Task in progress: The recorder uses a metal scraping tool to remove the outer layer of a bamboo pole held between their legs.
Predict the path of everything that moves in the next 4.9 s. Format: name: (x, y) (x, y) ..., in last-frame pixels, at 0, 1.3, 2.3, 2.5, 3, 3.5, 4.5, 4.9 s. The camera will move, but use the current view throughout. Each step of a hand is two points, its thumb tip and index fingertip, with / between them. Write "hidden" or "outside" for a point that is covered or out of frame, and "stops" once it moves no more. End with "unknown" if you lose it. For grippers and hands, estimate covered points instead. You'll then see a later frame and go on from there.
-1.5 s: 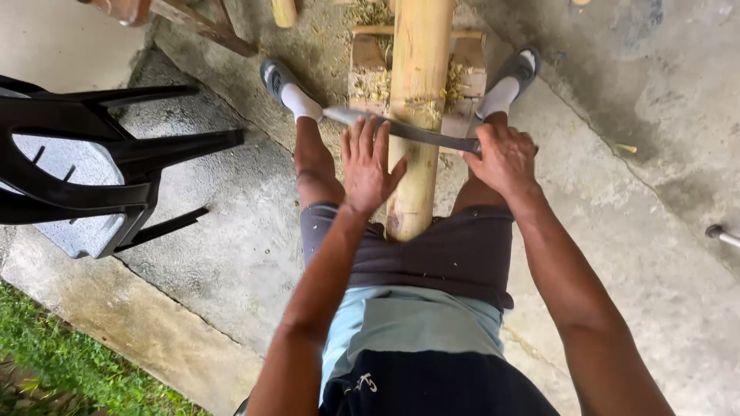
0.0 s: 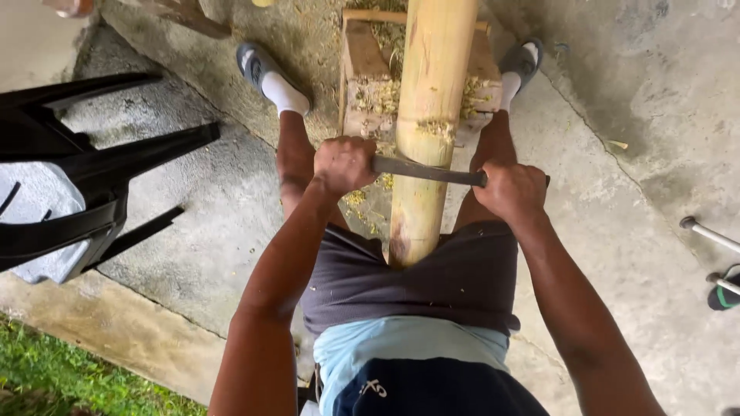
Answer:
long metal machete: (430, 173) (429, 167) (428, 148) (427, 173) (411, 145) (414, 137) (428, 168) (429, 176)
left hand: (378, 158)/(366, 156) (383, 133)/(365, 145) (375, 124)/(360, 129) (378, 135)/(362, 144) (378, 126)/(348, 126) (370, 118)/(353, 116) (371, 173)/(367, 169) (379, 184)/(372, 177)
right hand: (479, 173)/(486, 170) (478, 171)/(493, 177) (480, 159)/(489, 159) (476, 184)/(486, 179) (454, 169)/(460, 161) (454, 147)/(465, 146) (476, 174)/(480, 170) (475, 185)/(482, 175)

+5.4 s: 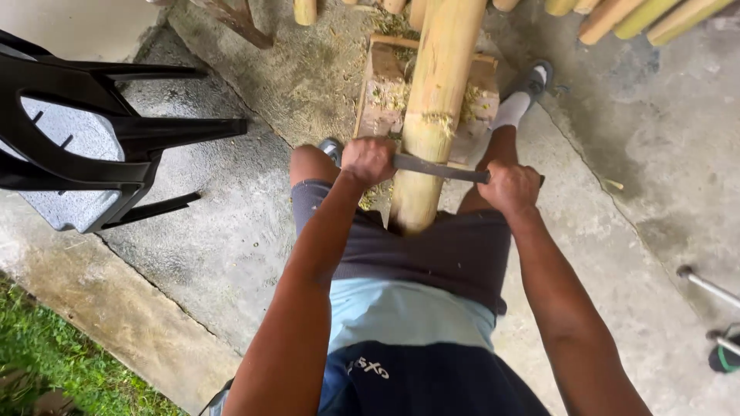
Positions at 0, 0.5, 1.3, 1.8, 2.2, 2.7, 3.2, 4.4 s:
long metal machete: (441, 171) (440, 138) (450, 72) (443, 89) (441, 111) (441, 103) (437, 117) (440, 91)
left hand: (390, 153)/(382, 157) (395, 120)/(379, 129) (426, 67)/(397, 62) (432, 72)/(396, 65) (435, 91)/(406, 73) (435, 94)/(418, 68) (438, 98)/(416, 74) (436, 77)/(406, 61)
right hand: (485, 177)/(492, 175) (489, 147)/(497, 142) (475, 88)/(503, 97) (465, 113)/(486, 132) (461, 129)/(471, 144) (455, 132)/(459, 155) (453, 139)/(457, 160) (462, 124)/(475, 137)

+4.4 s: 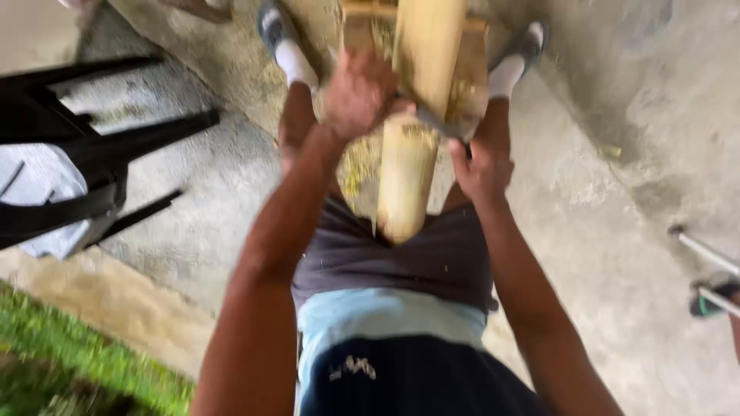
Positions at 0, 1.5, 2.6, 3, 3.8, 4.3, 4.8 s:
long metal machete: (425, 118) (403, 110) (404, 101) (404, 102) (418, 50) (415, 61) (394, 124)
thick bamboo pole: (421, 98) (408, 95) (400, 88) (401, 96) (406, 95) (406, 104) (405, 102)
left hand: (420, 109)/(388, 89) (452, 235)/(433, 220) (453, 238)/(431, 220) (451, 237)/(430, 220) (456, 237)/(435, 219) stops
right hand: (451, 150)/(466, 159) (450, 128)/(471, 135) (445, 122)/(459, 131) (445, 114)/(468, 119) (458, 100)/(480, 112) (454, 92)/(484, 99) (434, 110)/(468, 112)

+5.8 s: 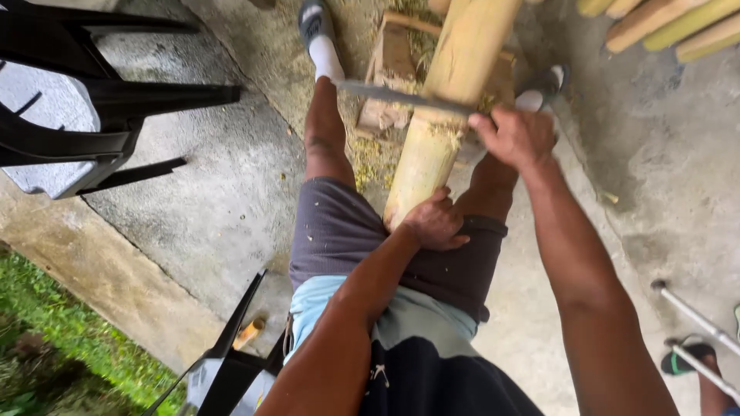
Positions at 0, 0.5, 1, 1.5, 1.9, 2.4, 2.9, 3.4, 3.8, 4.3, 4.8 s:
long metal machete: (428, 103) (491, 42) (431, 101) (487, 49) (449, 100) (477, 56) (429, 84) (472, 48) (431, 115) (462, 136) (452, 151)
thick bamboo pole: (446, 96) (451, 102) (449, 97) (448, 105) (444, 94) (444, 107) (439, 108) (448, 92) (453, 99) (453, 117) (459, 110)
right hand: (474, 115)/(501, 124) (489, 95)/(504, 113) (477, 113)/(501, 125) (488, 93)/(505, 117) (479, 112)/(500, 128) (484, 104)/(502, 126) (471, 115)/(494, 130) (496, 99)/(514, 120) (483, 128)/(503, 144) (482, 208)/(495, 184) (475, 218)/(502, 214)

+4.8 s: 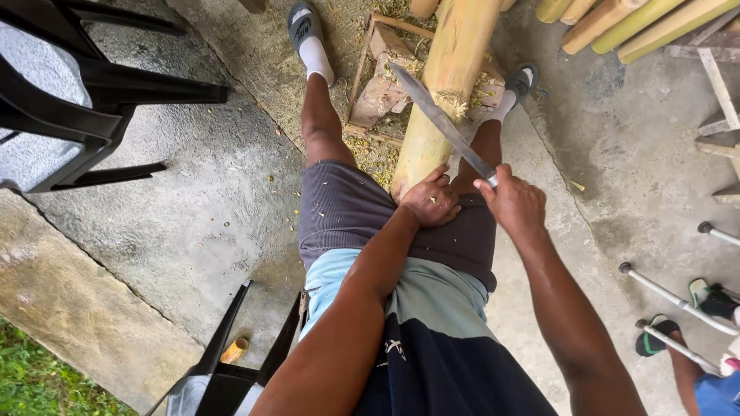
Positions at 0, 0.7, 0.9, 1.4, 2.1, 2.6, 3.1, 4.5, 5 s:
long metal machete: (445, 125) (413, 139) (423, 122) (422, 124) (427, 95) (424, 101) (422, 103) (424, 106) (430, 97)
right hand: (473, 186)/(497, 181) (455, 167)/(475, 169) (454, 167)/(475, 170) (451, 159)/(472, 161) (448, 154)/(467, 157) (448, 155)/(467, 156) (448, 153)/(468, 151) (442, 152)/(460, 152) (452, 153)/(472, 155)

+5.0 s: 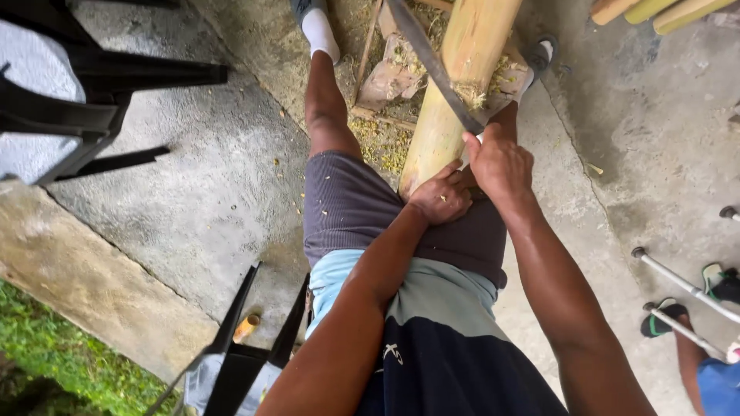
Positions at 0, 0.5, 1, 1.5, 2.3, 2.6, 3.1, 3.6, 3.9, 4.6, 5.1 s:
long metal machete: (442, 81) (443, 82) (441, 93) (433, 110) (442, 100) (445, 91) (443, 91) (457, 115) (458, 119) (459, 132) (444, 145)
left hand: (468, 202)/(463, 195) (467, 203)/(464, 194) (464, 204)/(457, 197) (464, 204)/(452, 198) (463, 206)/(453, 198) (465, 203)/(456, 196) (467, 202)/(458, 194) (467, 204)/(457, 195) (453, 213)/(450, 201) (442, 187)/(403, 137) (445, 187)/(401, 133)
right hand: (463, 143)/(485, 145) (462, 146)/(484, 147) (461, 148)/(481, 148) (470, 151)/(489, 152) (461, 158)/(482, 158) (465, 152)/(485, 157) (471, 156)/(492, 159) (482, 175)/(503, 179) (482, 182)/(503, 186) (477, 180)/(498, 184) (473, 182)/(496, 185)

